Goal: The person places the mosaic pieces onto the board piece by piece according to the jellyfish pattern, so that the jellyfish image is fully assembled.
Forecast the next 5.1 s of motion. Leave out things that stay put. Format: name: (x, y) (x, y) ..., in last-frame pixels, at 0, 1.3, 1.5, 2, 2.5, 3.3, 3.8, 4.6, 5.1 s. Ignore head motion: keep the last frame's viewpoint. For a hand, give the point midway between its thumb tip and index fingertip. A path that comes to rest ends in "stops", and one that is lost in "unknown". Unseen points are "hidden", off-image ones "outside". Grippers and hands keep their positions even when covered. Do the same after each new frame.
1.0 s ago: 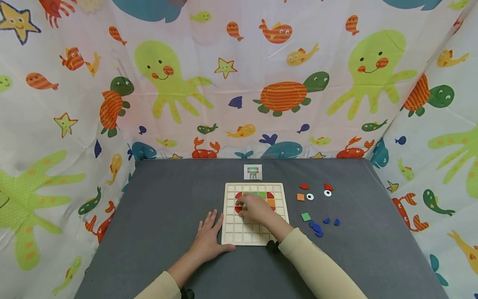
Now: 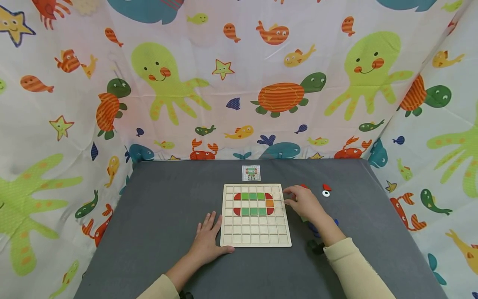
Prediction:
orange square tile: hidden (288, 194) (282, 193) (262, 196) (247, 200) (237, 204) stops
right hand: (285, 196) (290, 194) (283, 193) (264, 196) (248, 200) (239, 203) (238, 202) (264, 197) (300, 193)

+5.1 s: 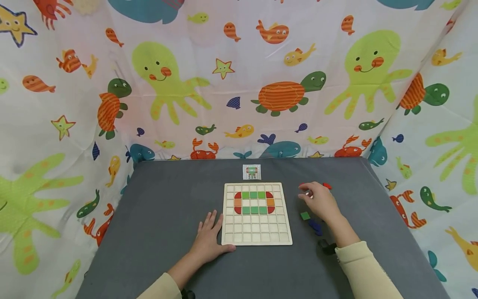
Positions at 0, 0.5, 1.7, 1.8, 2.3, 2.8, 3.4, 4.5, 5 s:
white round eye tile: (326, 192) (326, 191) (318, 190) (313, 189) (289, 190) (273, 193) (264, 201) stops
right hand: (300, 192) (322, 190) (317, 190) (313, 189) (290, 190) (272, 194) (264, 200) (265, 199) (287, 194)

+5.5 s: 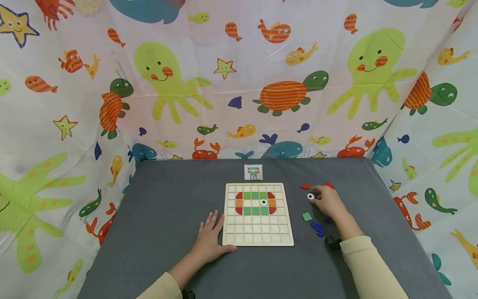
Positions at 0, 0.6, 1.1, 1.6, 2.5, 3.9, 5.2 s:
white round eye tile: (311, 196) (309, 195) (293, 193) (276, 195) (248, 203) stops
right hand: (310, 195) (309, 195) (293, 193) (277, 196) (249, 202) (300, 208) (299, 213)

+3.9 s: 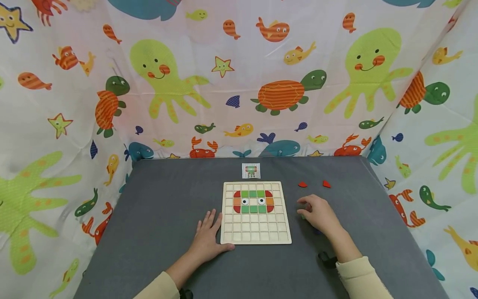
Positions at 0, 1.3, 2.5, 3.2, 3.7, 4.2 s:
green square tile: (302, 216) (297, 211) (255, 217) stops
right hand: (298, 206) (296, 211) (255, 217) (254, 217) (258, 214) (294, 191)

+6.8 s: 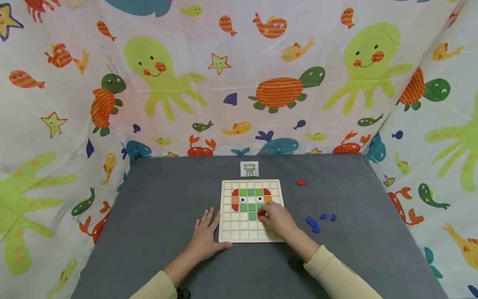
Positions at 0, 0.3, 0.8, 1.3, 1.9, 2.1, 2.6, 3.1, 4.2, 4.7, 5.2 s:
red quarter-circle tile: (301, 182) (301, 182) (301, 183) (300, 185) (301, 190) (300, 189) (295, 186) (286, 187) (247, 211) (244, 216) (244, 217)
right hand: (259, 216) (260, 215) (293, 185) (299, 185) (302, 189) (302, 188) (296, 186) (286, 188) (249, 211) (245, 217) (245, 218)

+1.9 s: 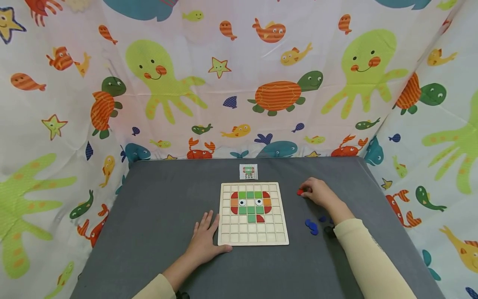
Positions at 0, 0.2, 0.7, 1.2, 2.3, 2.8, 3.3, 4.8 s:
red quarter-circle tile: (300, 192) (299, 191) (294, 189) (285, 189) (246, 213) (243, 218) stops
right hand: (301, 191) (301, 191) (295, 188) (285, 190) (249, 213) (244, 220) (244, 220) (310, 220)

